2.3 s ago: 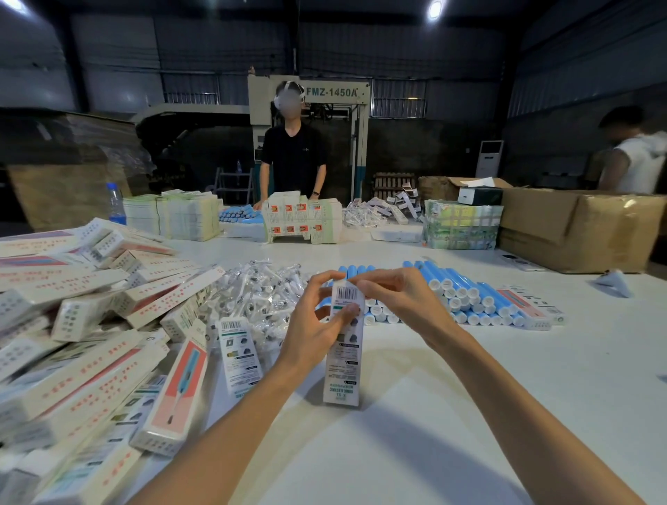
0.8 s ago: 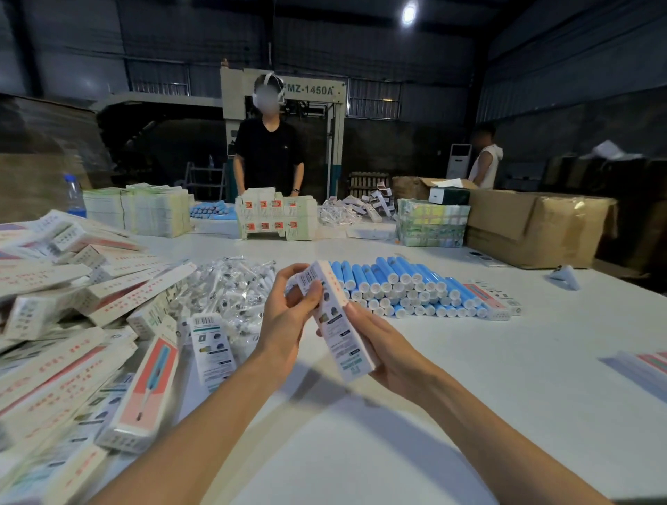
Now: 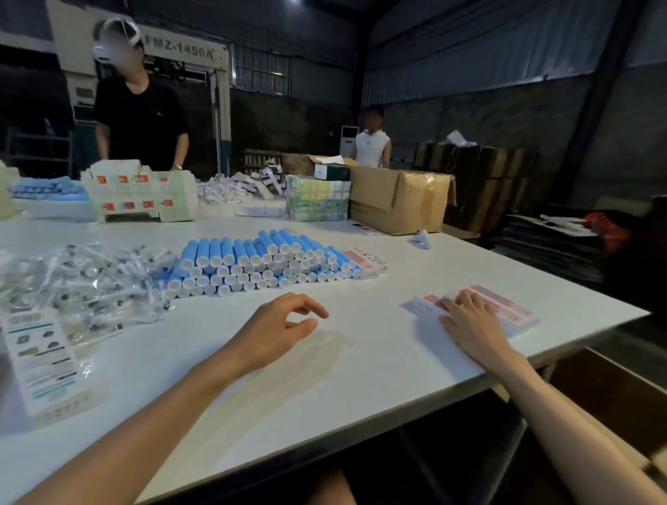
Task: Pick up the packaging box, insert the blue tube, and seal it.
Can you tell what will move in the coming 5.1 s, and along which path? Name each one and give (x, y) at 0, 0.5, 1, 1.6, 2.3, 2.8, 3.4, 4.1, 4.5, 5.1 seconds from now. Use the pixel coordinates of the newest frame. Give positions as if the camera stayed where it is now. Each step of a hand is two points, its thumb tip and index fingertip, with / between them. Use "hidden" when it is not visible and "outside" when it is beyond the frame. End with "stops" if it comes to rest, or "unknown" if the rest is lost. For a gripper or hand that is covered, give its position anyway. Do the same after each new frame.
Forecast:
white and pink packaging box: (440, 310) (457, 306) (474, 316) (474, 316) (474, 316) hidden hidden hidden hidden hidden
white and pink packaging box: (44, 362) (44, 362) (44, 362) (56, 392) (167, 294) (162, 315) (172, 304) (166, 301) (106, 311) (105, 307)
blue tube: hidden hidden hidden hidden hidden hidden (236, 208) (174, 216) hidden hidden
left hand: (313, 319)/(325, 317) (317, 317)/(328, 316) (255, 319)/(261, 317) (87, 316)/outside (182, 276)/(167, 240) (164, 268)/(159, 271) (166, 276)/(158, 264) (166, 266)/(154, 251) (80, 278)/(71, 273) (82, 275)/(72, 265)
right hand: (444, 315)/(443, 299) (466, 312)/(469, 301) (319, 278)/(319, 288) (188, 323)/(183, 329) (210, 286)/(197, 291) (265, 233)/(270, 233) (246, 224)/(252, 195) (165, 229)/(166, 191) (158, 251)/(150, 248) (155, 294)/(144, 267)

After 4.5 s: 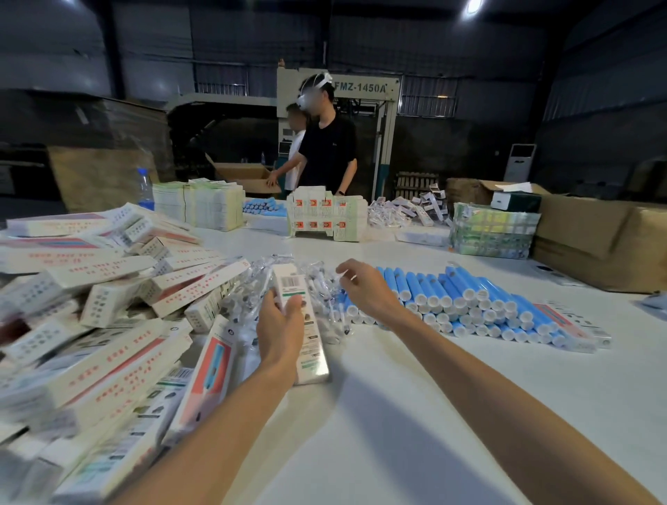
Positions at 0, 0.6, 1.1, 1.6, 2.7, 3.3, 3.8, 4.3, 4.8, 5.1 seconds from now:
white and pink packaging box: (302, 325) (303, 322) (347, 334) (370, 341) (375, 341) (384, 361) (380, 367) stops
brush head in clear wrapper: hidden hidden (404, 265) (372, 267) hidden hidden hidden hidden hidden hidden
left hand: (292, 294)/(286, 288) (294, 292)/(288, 282) (347, 303)/(342, 288) (375, 309)/(368, 286) (373, 309)/(356, 264) (384, 322)/(379, 292) (385, 326)/(380, 294) (389, 328)/(377, 293) (390, 330)/(375, 296) (391, 328)/(385, 283)
right hand: (348, 278)/(340, 274) (338, 317)/(332, 290) (408, 276)/(401, 260) (377, 264)/(362, 259) (378, 303)/(380, 275) (401, 282)/(391, 298) (399, 289)/(400, 293) (398, 290)/(396, 290) (397, 299)/(394, 300) (401, 299)/(393, 300)

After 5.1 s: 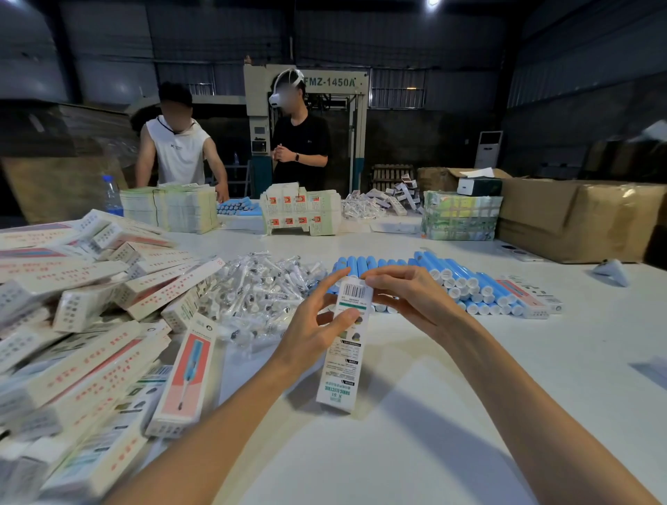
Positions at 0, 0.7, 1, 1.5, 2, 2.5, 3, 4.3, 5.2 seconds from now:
white and pink packaging box: (345, 345) (344, 350) (344, 336) (402, 334) (650, 390) outside outside outside hidden
white and pink packaging box: (185, 373) (185, 373) (185, 373) (185, 373) (185, 373) (185, 373) (185, 373) (308, 303) (327, 315)
left hand: (358, 308)/(350, 268) (353, 312)/(344, 285) (346, 303)/(333, 277) (371, 311)/(351, 278) (470, 368)/(487, 365) (490, 378)/(507, 381) (431, 344)/(443, 343) (337, 291)/(304, 282) (329, 299)/(329, 293)
right hand: (366, 282)/(360, 284) (354, 296)/(354, 290) (354, 286)/(346, 277) (394, 313)/(381, 298) (650, 392)/(653, 378) outside (486, 304)/(489, 320) (350, 327)/(343, 330) (410, 261)/(418, 236)

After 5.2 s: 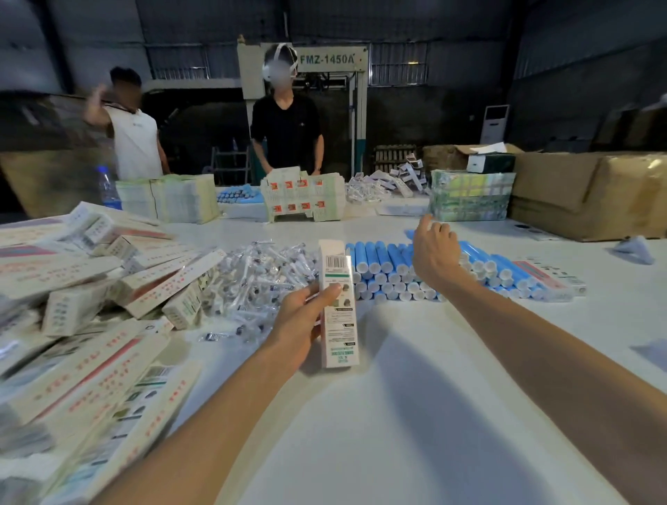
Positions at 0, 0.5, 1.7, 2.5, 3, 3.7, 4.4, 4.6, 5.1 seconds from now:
white and pink packaging box: (338, 307) (345, 313) (261, 302) (336, 305) (344, 309) (349, 313) (363, 333) stops
blue tube: (413, 236) (380, 210) hidden hidden hidden hidden hidden hidden hidden
brush head in clear wrapper: hidden hidden (295, 296) (362, 199) (341, 235) hidden hidden hidden hidden
left hand: (340, 290)/(338, 283) (351, 294)/(348, 288) (246, 283)/(244, 285) (339, 293)/(330, 283) (345, 297)/(338, 287) (352, 291)/(333, 246) (366, 308)/(358, 272) stops
right hand: (424, 245)/(431, 218) (369, 216)/(409, 173) (298, 298)/(302, 294) (357, 215)/(371, 174) (341, 238)/(341, 227) (354, 283)/(356, 250) (377, 261)/(376, 254) (377, 263)/(376, 264) (370, 272)/(369, 273)

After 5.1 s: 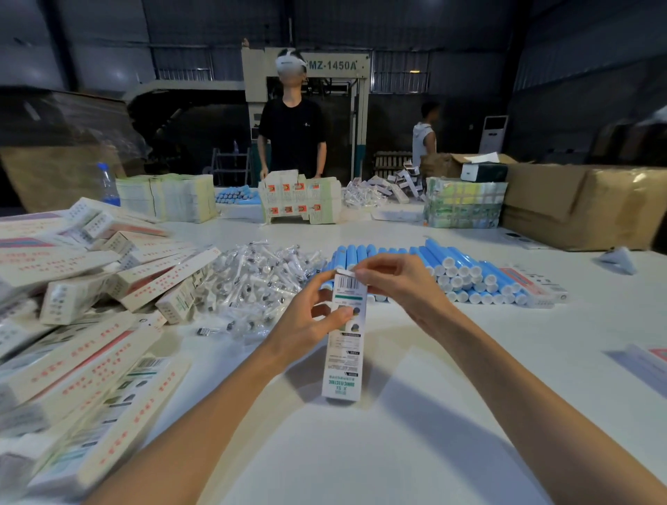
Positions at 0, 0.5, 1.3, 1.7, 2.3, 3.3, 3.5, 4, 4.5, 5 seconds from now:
white and pink packaging box: (346, 334) (348, 335) (343, 334) (347, 323) (438, 319) (656, 377) (623, 380) stops
white and pink packaging box: (113, 422) (113, 422) (113, 422) (113, 422) (113, 422) (113, 422) (113, 422) (113, 422) (158, 401) (200, 383)
left hand: (352, 309)/(343, 274) (355, 310)/(336, 272) (351, 304)/(338, 271) (345, 301)/(328, 269) (376, 333)/(378, 304) (416, 349)/(430, 352) (409, 343)/(422, 344) (312, 329)/(314, 325) (178, 382)/(144, 369) (239, 358)/(202, 318)
right hand: (357, 273)/(355, 274) (363, 273)/(361, 275) (353, 279)/(348, 272) (359, 278)/(343, 276) (437, 311)/(438, 310) (641, 376)/outside (579, 336)/(584, 341) (320, 295)/(319, 307) (301, 326)/(296, 331) (309, 323)/(302, 328)

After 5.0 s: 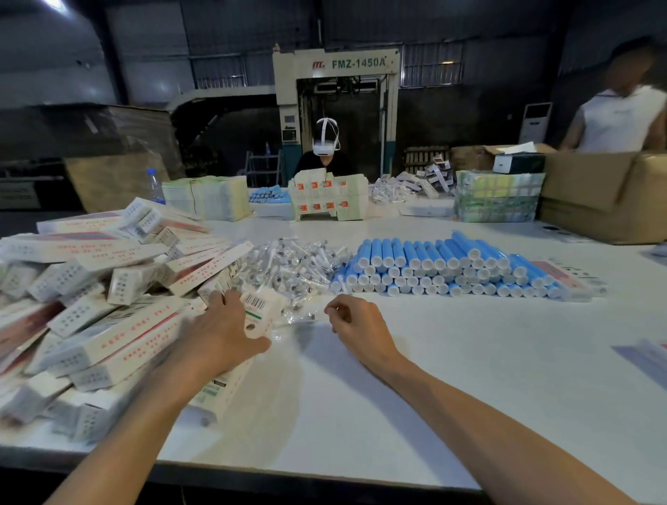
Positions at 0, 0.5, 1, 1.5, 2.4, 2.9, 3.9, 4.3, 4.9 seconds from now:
white and pink packaging box: (236, 352) (329, 292) (321, 284) (325, 286) (292, 286) (297, 281) (318, 287) stops
blue tube: (466, 245) (455, 240) (448, 236) (363, 194) hidden hidden hidden hidden hidden
brush head in clear wrapper: hidden hidden hidden hidden (340, 294) (344, 285) (331, 231) hidden hidden
left hand: (269, 339)/(237, 303) (335, 272)/(343, 274) (343, 283)/(336, 271) (348, 283)/(338, 266) (311, 275)/(300, 265) (322, 276)/(314, 261) (344, 280)/(336, 265) (345, 279)/(331, 252) (349, 277)/(333, 244)
right hand: (333, 310)/(326, 315) (440, 233)/(440, 228) (465, 239)/(467, 240) (356, 191)/(366, 187) (357, 256)/(353, 263) (352, 293)/(348, 271) (331, 241)/(333, 244) (345, 270)/(351, 242) (343, 268)/(342, 253)

